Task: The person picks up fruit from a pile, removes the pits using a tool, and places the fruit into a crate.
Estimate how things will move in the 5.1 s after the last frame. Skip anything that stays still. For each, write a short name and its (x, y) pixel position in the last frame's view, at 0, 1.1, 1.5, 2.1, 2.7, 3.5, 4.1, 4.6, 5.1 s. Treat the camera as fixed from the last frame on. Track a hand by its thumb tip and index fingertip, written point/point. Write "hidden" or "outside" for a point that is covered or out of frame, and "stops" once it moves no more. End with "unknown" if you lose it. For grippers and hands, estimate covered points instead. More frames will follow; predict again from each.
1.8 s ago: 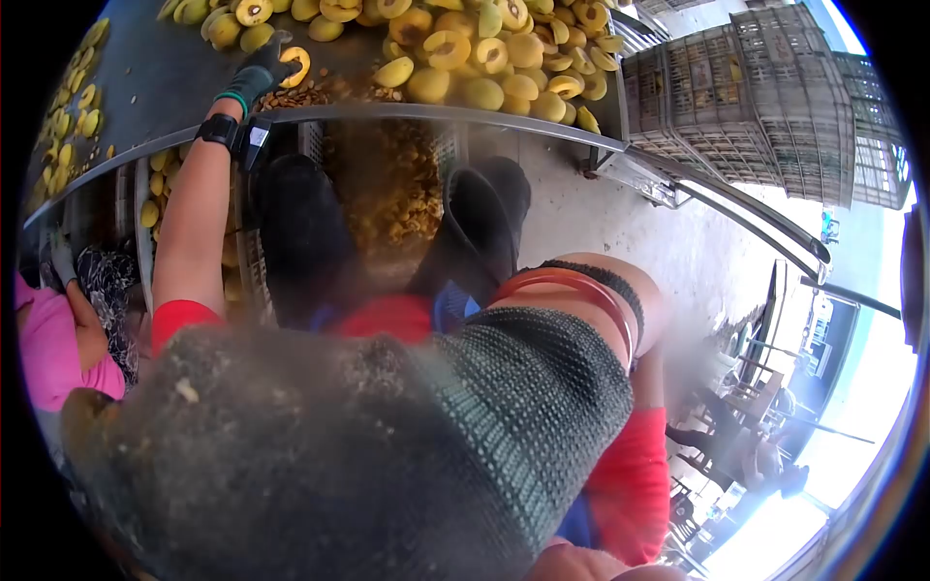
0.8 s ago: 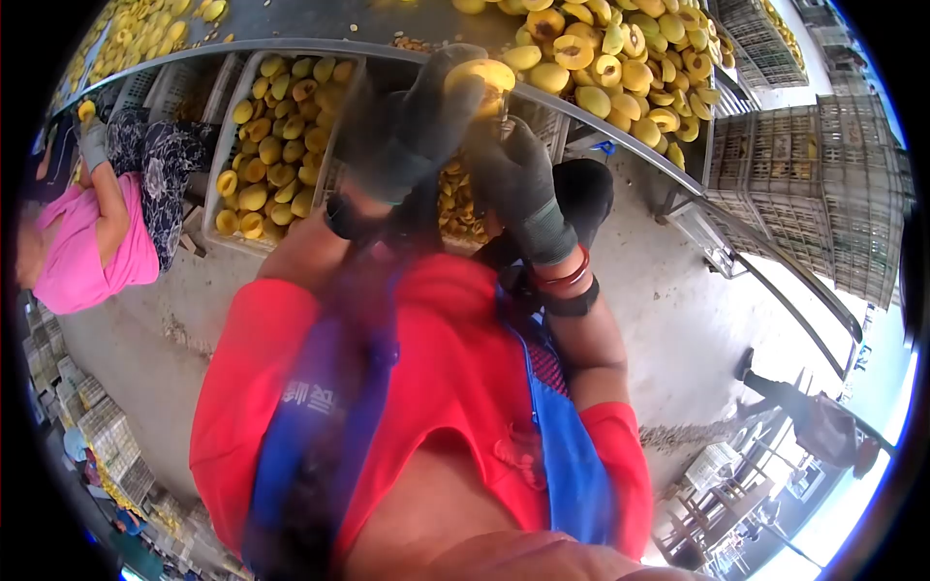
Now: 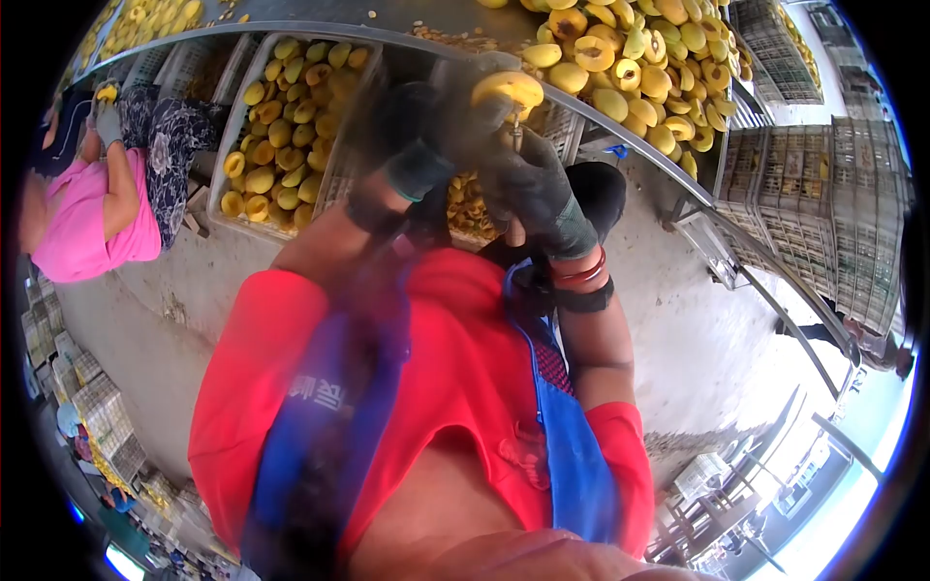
pitting tool with wooden handle: (516, 141) (484, 164) (486, 159) (475, 153) (481, 165) (520, 115) (527, 134) (519, 135) (516, 141)
yellow peach half: hidden outside outside outside outside (491, 49) (510, 84) (507, 94) (512, 103)
left hand: (509, 100)/(515, 71) (291, 75)/(277, 72) (278, 58)/(260, 54) (279, 20)/(264, 13) outside (470, 59)/(481, 36) (510, 93)/(514, 61) (511, 103)/(506, 68) (509, 113)/(514, 84)
right hand: (489, 150)/(485, 149) (474, 161)/(472, 166) (472, 170)/(473, 172) (459, 165)/(466, 169) (466, 176)/(469, 171) (494, 127)/(495, 125) (504, 141)/(506, 135) (497, 145)/(503, 143) (492, 151)/(486, 145)

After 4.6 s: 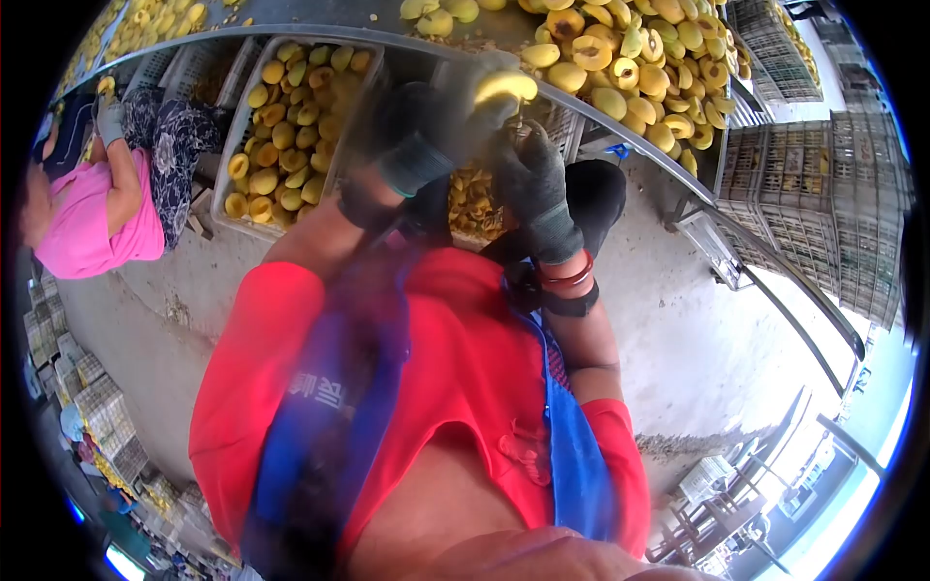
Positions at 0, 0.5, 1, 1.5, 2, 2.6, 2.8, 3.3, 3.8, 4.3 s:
pitting tool with wooden handle: (517, 131) (514, 135) (507, 155) (493, 144) (487, 154) (486, 162) (485, 163) (511, 140) (533, 122) (533, 135)
yellow peach half: (504, 90) (509, 98) (517, 115) (353, 55) hidden hidden hidden hidden hidden hidden
pale green-yellow peach half: (418, 6) (418, 6) (418, 6) (418, 6) (418, 6) (418, 6) (418, 6) (461, 3) (508, 78) (518, 97)
left hand: (508, 98)/(503, 65) (506, 108)/(511, 80) (514, 118)/(530, 95) (343, 56)/(348, 41) (312, 48)/(305, 48) (337, 36)/(329, 31) outside (430, 23)/outside (455, 94)/(472, 62) (519, 119)/(534, 82)
right hand: (495, 140)/(501, 138) (490, 146)/(484, 141) (501, 165)/(494, 161) (481, 152)/(480, 154) (475, 166)/(475, 169) (473, 166)/(478, 170) (470, 171)/(479, 169) (494, 142)/(499, 137) (510, 129)/(511, 132) (512, 143)/(514, 150)

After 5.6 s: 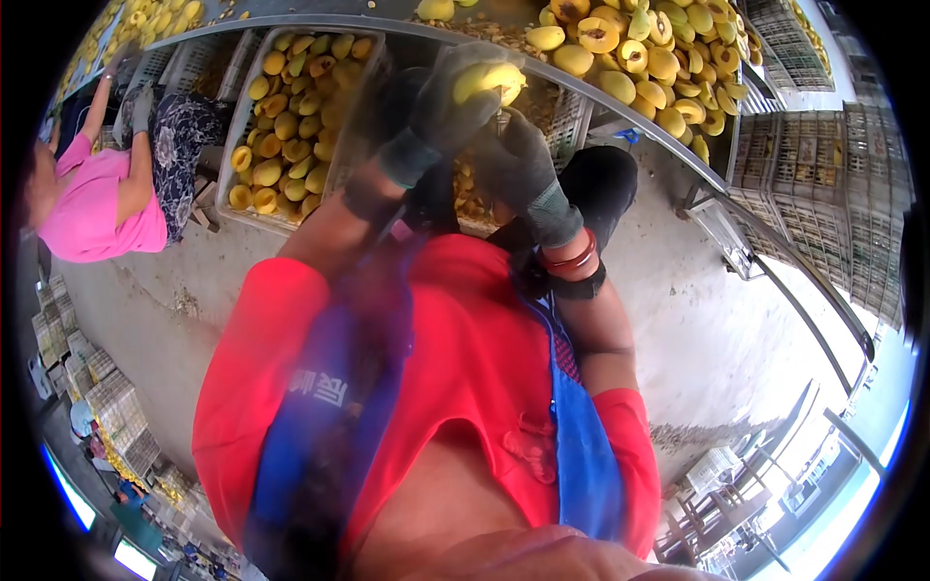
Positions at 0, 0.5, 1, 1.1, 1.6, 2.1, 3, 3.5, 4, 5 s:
pitting tool with wooden handle: (503, 121) (492, 117) (491, 120) (487, 119) (504, 123) (532, 137) (495, 126) (485, 135) (483, 148) (511, 132)
pale green-yellow peach half: (490, 83) (482, 82) (476, 85) (476, 86) (464, 81) (555, 123) (511, 90) (299, 69) hidden hidden
greenish-yellow peach half: (434, 9) (434, 9) (434, 9) (434, 9) (434, 9) (434, 9) (434, 9) (434, 9) (434, 9) outside
left hand: (493, 98)/(502, 59) (482, 92)/(495, 58) (482, 92)/(491, 58) (485, 96)/(489, 58) (466, 87)/(460, 68) (568, 137)/(577, 100) (490, 73)/(499, 64) (300, 77)/(288, 61) (351, 97)/(338, 88) outside
right hand: (478, 133)/(474, 128) (470, 135)/(475, 119) (464, 143)/(467, 128) (458, 148)/(459, 132) (481, 157)/(475, 149) (500, 166)/(499, 154) (481, 146)/(473, 144) (468, 140)/(471, 150) (469, 148)/(470, 157) (491, 140)/(495, 149)

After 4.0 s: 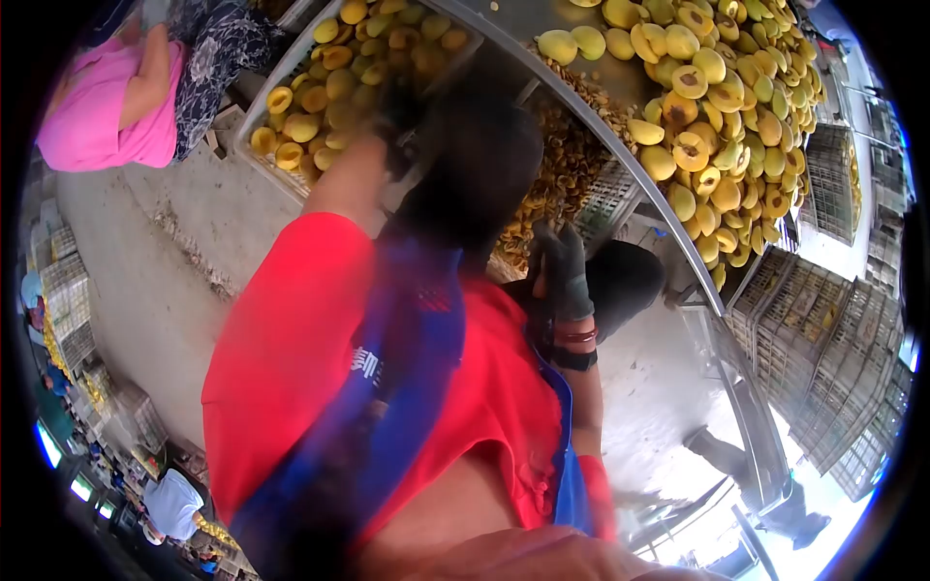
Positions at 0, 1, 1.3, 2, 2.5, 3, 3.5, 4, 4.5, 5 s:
pitting tool with wooden handle: (554, 227) (589, 230) (635, 234) (657, 254) (630, 245) (629, 250) (626, 249) (626, 264) (618, 260) (615, 273)
greenish-yellow peach half: (557, 46) (618, 63) (631, 130) (636, 234) (646, 225) (653, 246) (652, 249) (649, 253) (641, 247) (629, 241)
left hand: (425, 90)/(414, 73) (602, 57)/(614, 45) (575, 132)/(601, 119) (626, 238)/(648, 212) (636, 224)/(659, 191) (640, 250)/(667, 239) (636, 259)/(666, 227) (642, 259)/(661, 243) (636, 249)/(659, 221) (618, 249)/(644, 229)
right hand: (541, 221)/(537, 228) (570, 230)/(568, 238) (613, 230)/(611, 231) (627, 244)/(634, 240) (608, 244)/(608, 237) (601, 251)/(597, 243) (596, 249)/(591, 248) (597, 267)/(593, 258) (593, 261)/(587, 254) (595, 277)/(589, 274)

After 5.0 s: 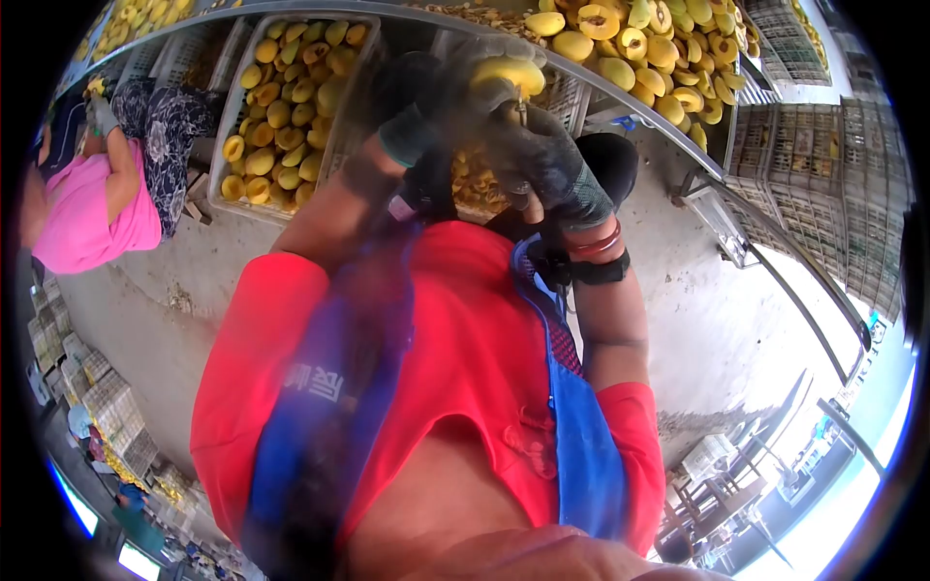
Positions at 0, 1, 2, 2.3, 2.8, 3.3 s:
pitting tool with wooden handle: (522, 118) (506, 125) (486, 112) (466, 89) (475, 104) (493, 123)
greenish-yellow peach half: (509, 77) (489, 88) (491, 75) (466, 55) hidden hidden
left hand: (514, 97)/(527, 65) (501, 100)/(505, 62) (486, 76)/(506, 60) (455, 44)/(468, 35) (299, 58)/(289, 48) (327, 56)/(315, 49)
right hand: (500, 129)/(497, 131) (487, 141)/(480, 141) (476, 126)/(475, 130) (453, 102)/(451, 108) (462, 107)/(461, 117) (480, 124)/(483, 130)

